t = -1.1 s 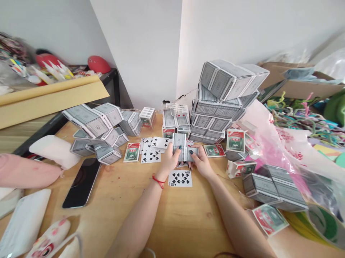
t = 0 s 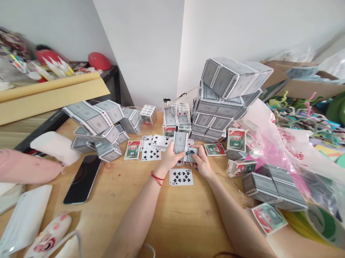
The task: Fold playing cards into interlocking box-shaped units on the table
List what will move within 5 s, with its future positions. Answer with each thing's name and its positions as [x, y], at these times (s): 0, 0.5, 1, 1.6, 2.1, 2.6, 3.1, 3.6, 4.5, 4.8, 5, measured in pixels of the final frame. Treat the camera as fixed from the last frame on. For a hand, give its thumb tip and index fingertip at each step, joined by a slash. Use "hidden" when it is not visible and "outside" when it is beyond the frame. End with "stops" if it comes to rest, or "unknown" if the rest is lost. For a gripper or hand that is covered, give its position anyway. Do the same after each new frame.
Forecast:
interlocked folded gray-backed cards: [183, 146] [172, 140] [176, 142] [171, 141] [171, 140] [172, 142] [172, 142] [171, 142] [171, 142] [173, 144] [173, 145]
gray-backed black-pip playing card: hidden [180, 159] [180, 159] [182, 160] [195, 144] [191, 150] [195, 149] [193, 149] [190, 154] stops
left hand: [188, 151]/[183, 144] [175, 143]/[173, 136] [178, 145]/[175, 137] [173, 143]/[171, 138] [172, 143]/[170, 136] [174, 144]/[172, 138] [174, 144]/[171, 138] [173, 144]/[170, 138] [173, 145]/[170, 139] [174, 147]/[171, 139] [175, 148]/[172, 140]
right hand: [192, 152]/[192, 149] [180, 161]/[186, 146] [182, 161]/[186, 148] [186, 156]/[189, 158] [198, 147]/[198, 150] [191, 155]/[197, 156] [192, 154]/[198, 154] [190, 154]/[195, 155] [191, 161]/[193, 162] stops

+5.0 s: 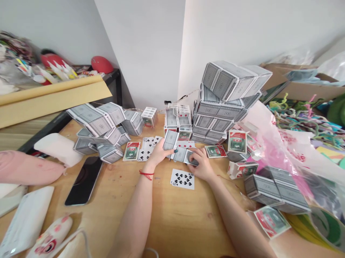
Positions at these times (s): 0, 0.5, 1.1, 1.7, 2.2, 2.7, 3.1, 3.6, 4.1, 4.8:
left hand: [176, 150]/[173, 142] [175, 150]/[172, 143] [176, 151]/[173, 143] [174, 149]/[173, 141] [174, 149]/[173, 138] [176, 151]/[176, 140] [179, 152]/[178, 142] [178, 153]/[178, 141] [179, 152]/[178, 142] [182, 154]/[177, 143]
right hand: [191, 164]/[192, 164] [192, 165]/[192, 164] [189, 166]/[191, 163] [194, 153]/[195, 152] [196, 151]/[198, 153] stops

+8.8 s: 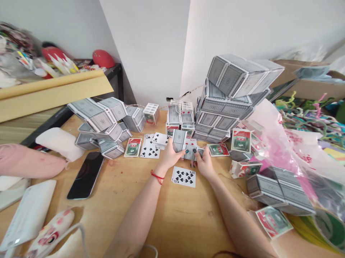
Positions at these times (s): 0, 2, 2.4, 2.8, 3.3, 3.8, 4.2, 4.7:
interlocked folded gray-backed cards: [182, 145] [182, 145] [180, 141] [185, 151] [187, 172] [191, 174] [194, 172] [192, 148]
gray-backed black-pip playing card: [199, 153] [197, 154] [199, 148] [199, 146] [190, 151] [190, 151] [190, 151] hidden
left hand: [188, 150]/[181, 142] [188, 150]/[181, 142] [183, 148]/[181, 141] [180, 153]/[187, 151] [184, 153]/[187, 148] [188, 155]/[187, 153] [188, 152]/[186, 153] [177, 142]/[175, 142]
right hand: [195, 150]/[200, 153] [194, 151]/[198, 153] [198, 149]/[199, 153] [198, 150]/[198, 141] [192, 154]/[193, 151] [193, 154]/[194, 152] [193, 152]/[193, 151] [197, 154]/[191, 149]

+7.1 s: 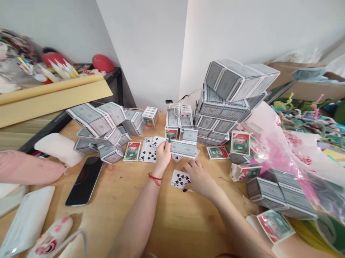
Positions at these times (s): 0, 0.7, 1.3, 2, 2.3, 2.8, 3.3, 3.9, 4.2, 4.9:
interlocked folded gray-backed cards: [185, 145] [189, 143] [170, 138] [178, 144] [179, 144] [178, 146] [178, 150] [171, 155] [172, 156] [175, 159]
ten of spades card: [182, 180] [187, 170] [199, 156] [202, 154] [202, 154] [197, 157] [196, 160] [190, 164] [190, 164] [193, 165]
left hand: [170, 142]/[168, 151] [177, 147]/[175, 146] [175, 148]/[176, 144] [180, 155]/[183, 148] [180, 156]/[183, 151] [178, 150]/[180, 153] [179, 151]/[181, 155] [176, 150]/[178, 142] [178, 151]/[180, 143] [181, 152]/[183, 146]
right hand: [186, 188]/[183, 172] [192, 171]/[195, 171] [200, 158]/[201, 161] [203, 155]/[202, 160] [205, 154]/[203, 160] [200, 158]/[201, 165] [197, 159]/[195, 160] [189, 163]/[189, 165] stops

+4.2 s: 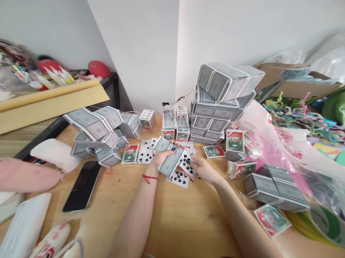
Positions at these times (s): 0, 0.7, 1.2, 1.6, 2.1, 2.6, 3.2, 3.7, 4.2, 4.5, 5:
interlocked folded gray-backed cards: [169, 157] [173, 159] [175, 160] [176, 154] [182, 157] [183, 158] [186, 159] stops
ten of spades card: [187, 163] [190, 164] [191, 163] [194, 156] [197, 153] stops
left hand: [175, 151]/[177, 144] [178, 152]/[180, 146] [180, 153]/[182, 147] [175, 145]/[178, 139] [175, 151]/[175, 146] [177, 152]/[176, 148] [179, 153]/[178, 148] [179, 153]/[178, 149] [180, 152]/[177, 148] [183, 154]/[178, 148] [183, 154]/[177, 149]
right hand: [187, 163]/[187, 165] [189, 163]/[189, 165] [190, 162]/[191, 166] [195, 155]/[197, 156] [199, 151]/[200, 154] [197, 153]/[198, 155] [195, 154]/[196, 154] stops

